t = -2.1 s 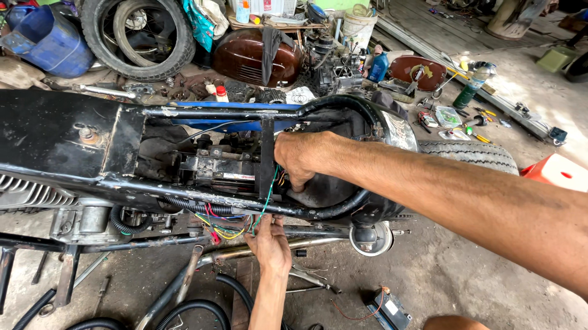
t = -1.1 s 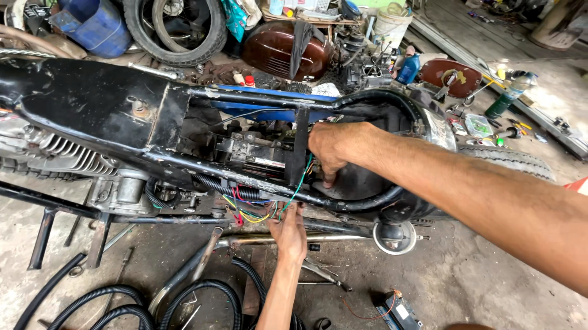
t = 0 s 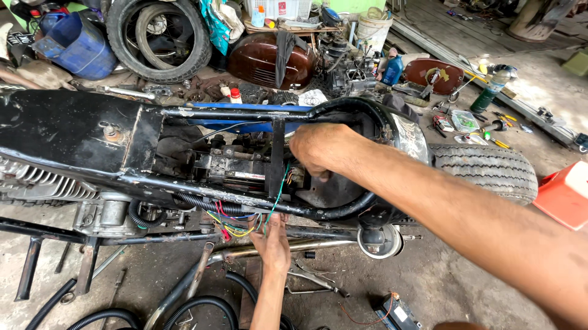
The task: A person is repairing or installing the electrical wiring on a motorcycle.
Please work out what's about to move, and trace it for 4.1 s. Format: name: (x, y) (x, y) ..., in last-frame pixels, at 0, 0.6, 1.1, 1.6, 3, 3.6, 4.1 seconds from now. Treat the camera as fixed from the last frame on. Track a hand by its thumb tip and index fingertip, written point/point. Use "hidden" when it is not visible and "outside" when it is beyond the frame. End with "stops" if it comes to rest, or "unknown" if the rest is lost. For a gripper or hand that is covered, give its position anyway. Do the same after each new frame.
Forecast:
green wire: (279, 192) (317, 187) (298, 140) (288, 137) (259, 163) stops
left hand: (275, 215)/(262, 210) (297, 228)/(295, 219) (248, 125)/(250, 123) (267, 132)/(276, 131) (229, 112)/(218, 100) (240, 181)/(222, 200) (211, 223)/(215, 219)
right hand: (321, 180)/(316, 162) (306, 121)/(282, 120) (330, 146)/(327, 144) (306, 141)/(308, 138) (297, 93)/(309, 98) (304, 114)/(306, 107) (289, 118)/(297, 116)

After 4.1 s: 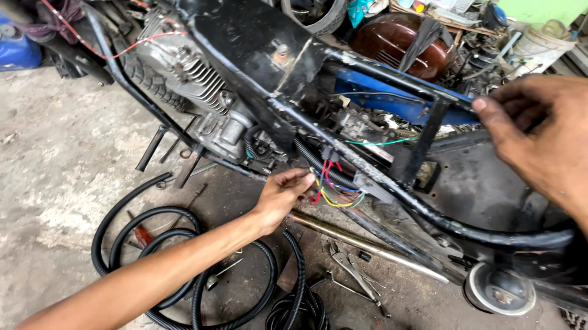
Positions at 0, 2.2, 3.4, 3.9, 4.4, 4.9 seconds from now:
bundle of red, yellow and blue wires: (331, 186) (333, 184) (344, 191) (343, 188) (351, 185) (352, 188)
left hand: (313, 179)/(317, 177) (326, 186)/(324, 180) (330, 165)/(334, 167) (328, 164)/(331, 165) (344, 180)/(345, 179) (332, 168)/(342, 169)
right hand: (474, 101)/(485, 103) (378, 233)/(385, 244) (371, 193)/(367, 190) stops

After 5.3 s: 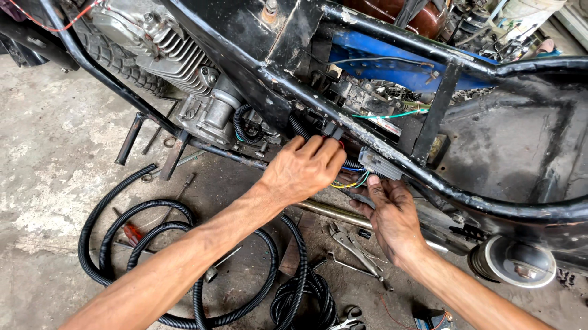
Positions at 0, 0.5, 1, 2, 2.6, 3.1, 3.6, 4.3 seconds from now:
left hand: (340, 158)/(336, 157) (339, 157)/(341, 155) (328, 168)/(335, 160) (335, 165)/(348, 158) (332, 164)/(350, 154) (327, 164)/(344, 161) (327, 158)/(331, 154) (329, 170)/(326, 168)

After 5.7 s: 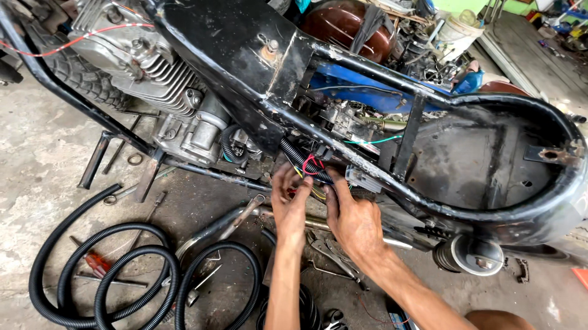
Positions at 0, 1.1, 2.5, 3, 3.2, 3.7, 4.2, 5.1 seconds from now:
left hand: (313, 179)/(295, 168) (320, 172)/(322, 165) (320, 175)/(321, 162) (323, 174)/(324, 161) (322, 175)/(324, 161) (299, 170)/(312, 162) (310, 166)/(312, 157) (311, 165)/(312, 160)
right hand: (327, 192)/(325, 173) (334, 197)/(330, 171) (329, 205)/(324, 171) (328, 201)/(327, 167) (327, 206)/(326, 166) (336, 203)/(327, 167) (328, 204)/(323, 167) (326, 208)/(322, 168)

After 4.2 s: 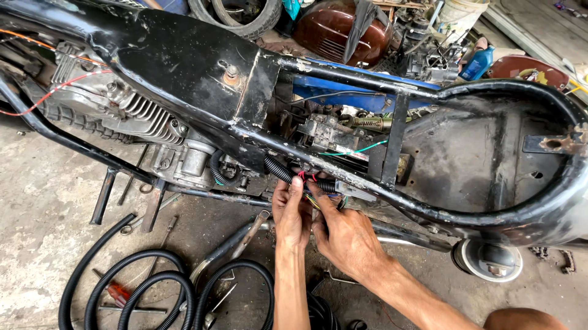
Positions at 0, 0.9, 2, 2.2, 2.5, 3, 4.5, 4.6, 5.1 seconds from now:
left hand: (297, 180)/(299, 169) (299, 179)/(300, 173) (303, 180)/(287, 176) (287, 180)/(277, 174) (296, 176)/(295, 169) (305, 173)/(299, 172) (297, 187)/(296, 181) stops
right hand: (319, 217)/(310, 180) (318, 221)/(309, 180) (322, 212)/(313, 182) (317, 202)/(323, 175) (319, 194)/(329, 180) (319, 195)/(323, 183) (318, 201)/(318, 185) (318, 200)/(319, 185) (305, 200)/(306, 186)

